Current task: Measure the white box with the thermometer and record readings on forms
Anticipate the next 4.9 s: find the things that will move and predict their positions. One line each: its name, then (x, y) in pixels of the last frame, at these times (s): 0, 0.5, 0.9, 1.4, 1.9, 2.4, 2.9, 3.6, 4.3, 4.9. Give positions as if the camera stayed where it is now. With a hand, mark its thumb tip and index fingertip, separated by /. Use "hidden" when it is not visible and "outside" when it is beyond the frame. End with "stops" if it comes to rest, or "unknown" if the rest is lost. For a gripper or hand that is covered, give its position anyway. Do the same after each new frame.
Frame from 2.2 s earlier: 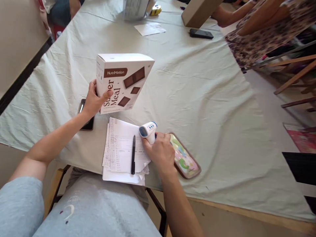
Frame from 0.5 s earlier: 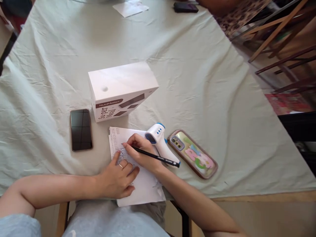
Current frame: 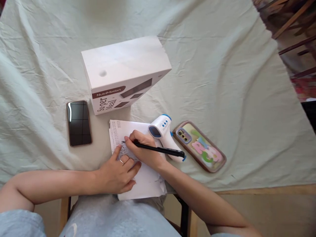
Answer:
white Super Meal box: (124, 75) (124, 75) (124, 75) (124, 75) (124, 75) (124, 75) (124, 75) (124, 75) (128, 98) (126, 121)
black pen: (154, 148) (155, 147) (156, 148) (157, 147) (158, 148) (163, 149) (145, 154) (147, 163) (146, 167) (106, 161)
left hand: (136, 182)/(140, 163) (136, 182)/(140, 163) (137, 182)/(140, 164) (136, 182)/(140, 163) (137, 181)/(140, 163) (137, 181)/(139, 162) (134, 180)/(137, 160) (87, 123)/(77, 109) (104, 99)/(100, 93) (107, 120)/(102, 107)
right hand: (125, 138)/(133, 146) (126, 137)/(135, 145) (127, 135)/(135, 144) (128, 136)/(136, 145) (129, 135)/(137, 144) (132, 132)/(135, 139) (138, 131)/(127, 130) (151, 164)/(139, 161) (149, 166)/(137, 163) (159, 143)/(165, 130)

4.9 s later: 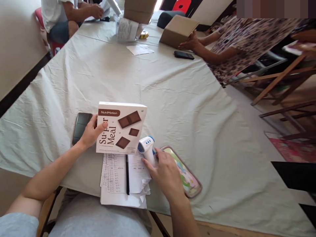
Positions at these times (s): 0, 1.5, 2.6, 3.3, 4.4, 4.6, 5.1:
white Super Meal box: (120, 128) (124, 127) (124, 127) (120, 100) (120, 93) stops
white and blue infrared thermometer: (148, 151) (126, 161) (133, 169) (147, 150) (155, 150) stops
black pen: (127, 174) (127, 174) (127, 174) (127, 174) (141, 150) (144, 155) (143, 159)
left hand: (107, 122)/(106, 116) (110, 127)/(109, 119) (110, 128)/(108, 118) (110, 106)/(99, 95) (121, 166)/(123, 160) (121, 167)/(123, 160) (119, 165)/(123, 160)
right hand: (144, 155)/(151, 147) (118, 170)/(119, 172) (130, 177)/(131, 172) (147, 156)/(151, 148) (119, 139)/(119, 143) (120, 139)/(122, 144) (120, 141)/(124, 148)

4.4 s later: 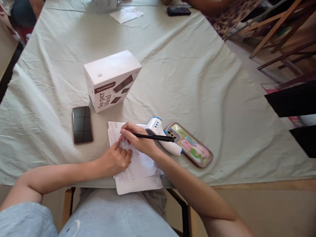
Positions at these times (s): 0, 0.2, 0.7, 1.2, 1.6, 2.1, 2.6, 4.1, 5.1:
black pen: (148, 136) (151, 138) (149, 138) (149, 139) (149, 139) (149, 140) (150, 139) (136, 144) (138, 140)
left hand: (130, 157)/(130, 151) (131, 159)/(130, 150) (128, 157)/(131, 150) (129, 156)/(130, 151) (130, 156)/(130, 151) (130, 158)/(130, 151) (129, 158)/(131, 151) (127, 154)/(124, 158) (101, 79)/(89, 76)
right hand: (123, 131)/(124, 135) (124, 130)/(127, 135) (124, 132)/(130, 139) (124, 133)/(131, 139) (125, 133)/(132, 139) (125, 133)/(132, 139) (125, 132)/(132, 138) (133, 126)/(123, 128) (147, 157)/(137, 159)

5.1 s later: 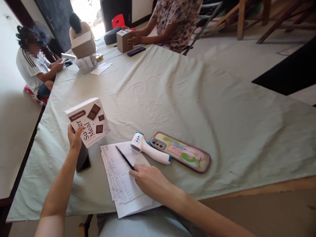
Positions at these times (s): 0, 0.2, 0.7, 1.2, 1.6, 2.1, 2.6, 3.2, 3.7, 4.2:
white Super Meal box: (88, 122) (93, 131) (109, 145) stops
white and blue infrared thermometer: (146, 148) (146, 148) (146, 152) (158, 147) (119, 175) (120, 175) (119, 176) (120, 175) (119, 175) (153, 149)
black pen: (126, 160) (126, 160) (130, 173) stops
left hand: (83, 125)/(78, 124) (81, 133)/(84, 130) (94, 146)/(96, 140) stops
right hand: (139, 175)/(134, 178) (138, 177)/(134, 180) (147, 160)/(146, 152) (149, 157)/(155, 150) (110, 184)/(111, 179) (109, 184)/(112, 181) (108, 183)/(112, 184) (110, 183)/(114, 183) (109, 183)/(114, 184) (147, 162)/(152, 156)

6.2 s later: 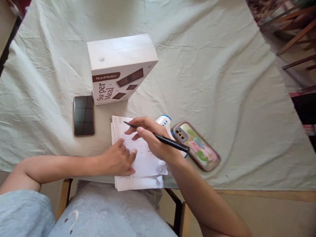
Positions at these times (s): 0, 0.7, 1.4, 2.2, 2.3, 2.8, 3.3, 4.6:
black pen: (157, 137) (143, 127) (144, 128) (143, 128) (143, 128) (144, 126) (147, 128) (151, 148)
left hand: (135, 168)/(134, 150) (135, 165)/(136, 150) (135, 163)/(135, 149) (134, 163)/(135, 149) (134, 163)/(135, 149) (134, 163)/(136, 149) (134, 164)/(136, 149) (108, 97)/(94, 69)
right hand: (136, 129)/(135, 128) (127, 129)/(136, 136) (128, 129)/(135, 137) (129, 128)/(136, 136) (129, 128)/(136, 136) (130, 126)/(137, 135) (132, 126)/(137, 134) (145, 148)/(137, 146)

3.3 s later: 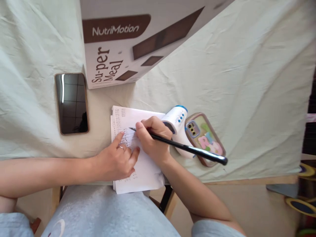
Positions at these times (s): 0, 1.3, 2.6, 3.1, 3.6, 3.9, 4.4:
white Super Meal box: (138, 40) (127, 13) (139, 90) (144, 94) (146, 91) stops
white and blue infrared thermometer: (178, 125) (178, 125) (171, 124) (160, 191) (151, 162) (151, 165) (153, 162)
black pen: (179, 145) (172, 167) (132, 203) stops
left hand: (134, 166)/(136, 148) (104, 79)/(77, 16) (115, 89)/(106, 70) (117, 94)/(107, 72) (119, 97)/(109, 74) stops
right hand: (136, 123)/(142, 133) (152, 151)/(142, 149) (169, 136)/(173, 123) (169, 216)/(153, 180) (137, 171)/(129, 163) (136, 178)/(124, 160) (137, 175)/(125, 156)

